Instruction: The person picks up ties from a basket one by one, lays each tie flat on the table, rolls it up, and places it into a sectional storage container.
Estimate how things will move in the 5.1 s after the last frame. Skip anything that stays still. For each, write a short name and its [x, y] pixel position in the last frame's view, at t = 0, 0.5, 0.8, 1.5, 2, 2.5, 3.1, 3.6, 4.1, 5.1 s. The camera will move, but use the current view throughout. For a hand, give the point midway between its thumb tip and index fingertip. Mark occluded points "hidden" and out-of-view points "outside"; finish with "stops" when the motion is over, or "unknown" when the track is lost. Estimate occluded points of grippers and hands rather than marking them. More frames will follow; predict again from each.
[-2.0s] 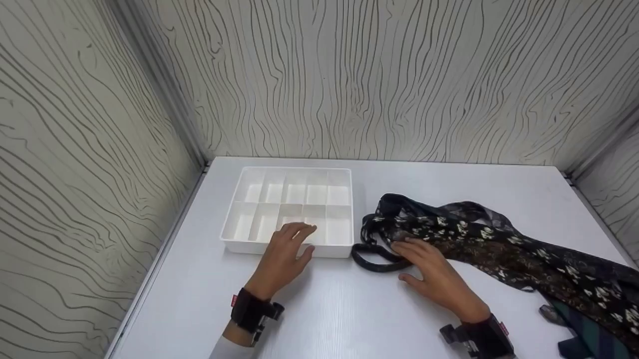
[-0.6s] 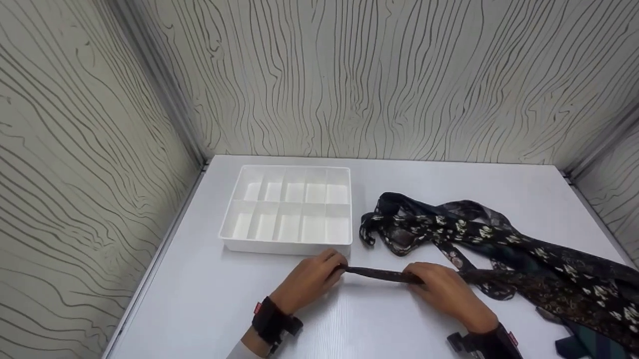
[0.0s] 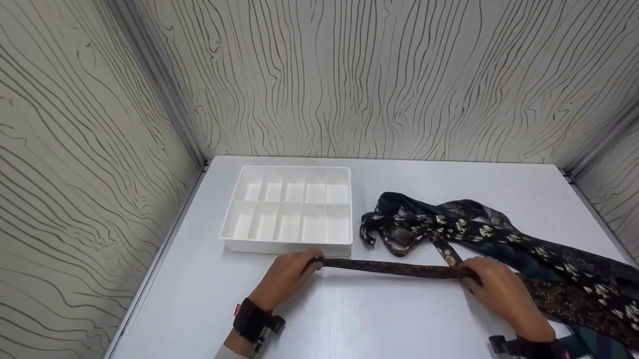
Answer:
dark brown patterned tie: [444, 272] [440, 268] [435, 269] [415, 285] [404, 289] [397, 299] [396, 291] [396, 285] [402, 286] [383, 284]
left hand: [331, 270] [318, 266] [307, 263] [277, 277] [268, 285] [258, 274] [250, 274] [241, 275] [259, 273] [278, 275]
right hand: [469, 283] [505, 284] [523, 290] [515, 308] [493, 309] [484, 321] [503, 311] [510, 298] [463, 290] [398, 299]

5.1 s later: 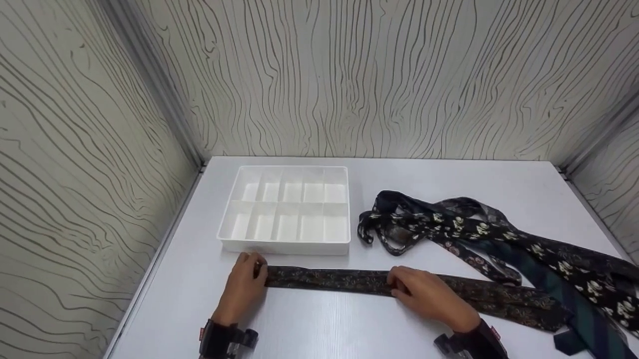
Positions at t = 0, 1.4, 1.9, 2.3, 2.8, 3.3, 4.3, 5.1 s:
dark brown patterned tie: [381, 282] [414, 286] stops
left hand: [276, 275] [280, 274] [288, 281] [279, 285] [279, 286] [290, 281] [297, 291] [303, 291]
right hand: [396, 297] [322, 297] [301, 299] [302, 299] [302, 300] [300, 297] [309, 291] [309, 290]

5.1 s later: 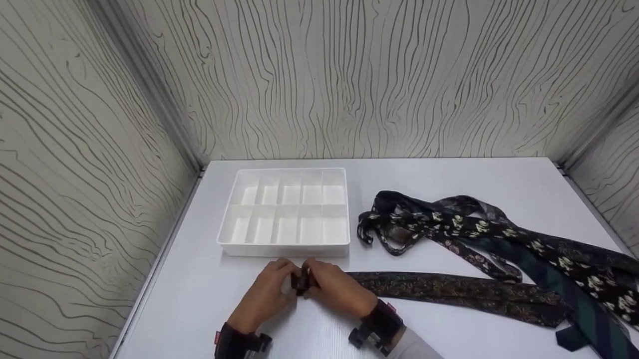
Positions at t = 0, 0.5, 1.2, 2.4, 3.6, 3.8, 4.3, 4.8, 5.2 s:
dark brown patterned tie: [414, 286] [415, 287] [418, 291] [420, 293] [422, 295] stops
left hand: [304, 294] [319, 296] [323, 299] [338, 304] [345, 308] [348, 308] [354, 310] [349, 304] [353, 303]
right hand: [310, 293] [319, 294] [327, 297] [338, 302] [344, 306] [348, 307] [353, 309] [365, 303] [358, 304]

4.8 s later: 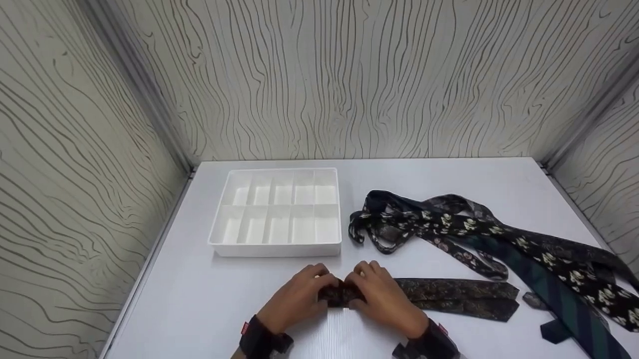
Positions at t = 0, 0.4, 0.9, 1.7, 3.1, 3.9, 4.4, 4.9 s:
dark brown patterned tie: [417, 292] [415, 293] [413, 293] [411, 294] [411, 293] [350, 299] stops
left hand: [340, 302] [345, 302] [349, 307] [353, 306] stops

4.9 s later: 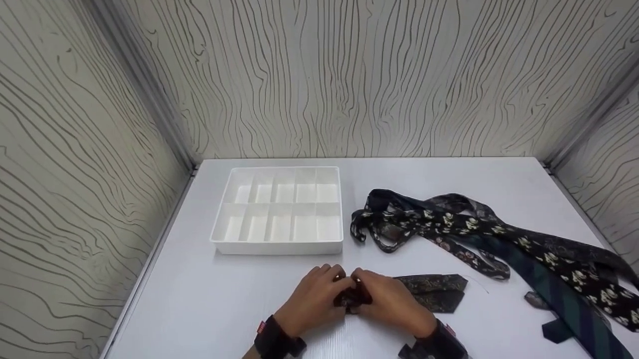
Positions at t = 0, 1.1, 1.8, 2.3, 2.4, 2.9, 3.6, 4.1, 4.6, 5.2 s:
dark brown patterned tie: [351, 295] [353, 297] [355, 300] [357, 299] [357, 299] [357, 303] [357, 304] [358, 299] [356, 296] [345, 275]
left hand: [359, 306] [362, 308] [365, 310] [366, 309] [365, 310] [368, 312] [368, 314] [369, 298] [364, 287] [355, 278]
right hand: [359, 304] [358, 307] [362, 308] [365, 311] [363, 311] [364, 310] [364, 312] [369, 311] [370, 301] [372, 270]

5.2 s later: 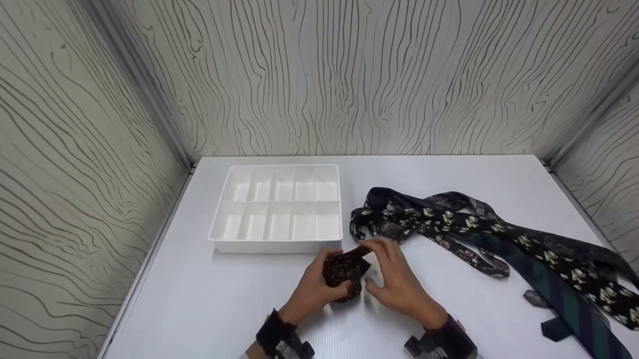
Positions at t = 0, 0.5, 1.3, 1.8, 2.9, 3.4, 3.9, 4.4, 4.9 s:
dark brown patterned tie: [344, 273] [345, 277] [341, 276] [343, 278] [330, 272] [294, 225] [277, 211] [279, 212] [280, 216]
left hand: [354, 276] [356, 285] [352, 285] [354, 286] [338, 280] [303, 233] [284, 221] [288, 223] [290, 229]
right hand: [372, 269] [372, 271] [364, 280] [355, 289] [358, 247] [347, 239] stops

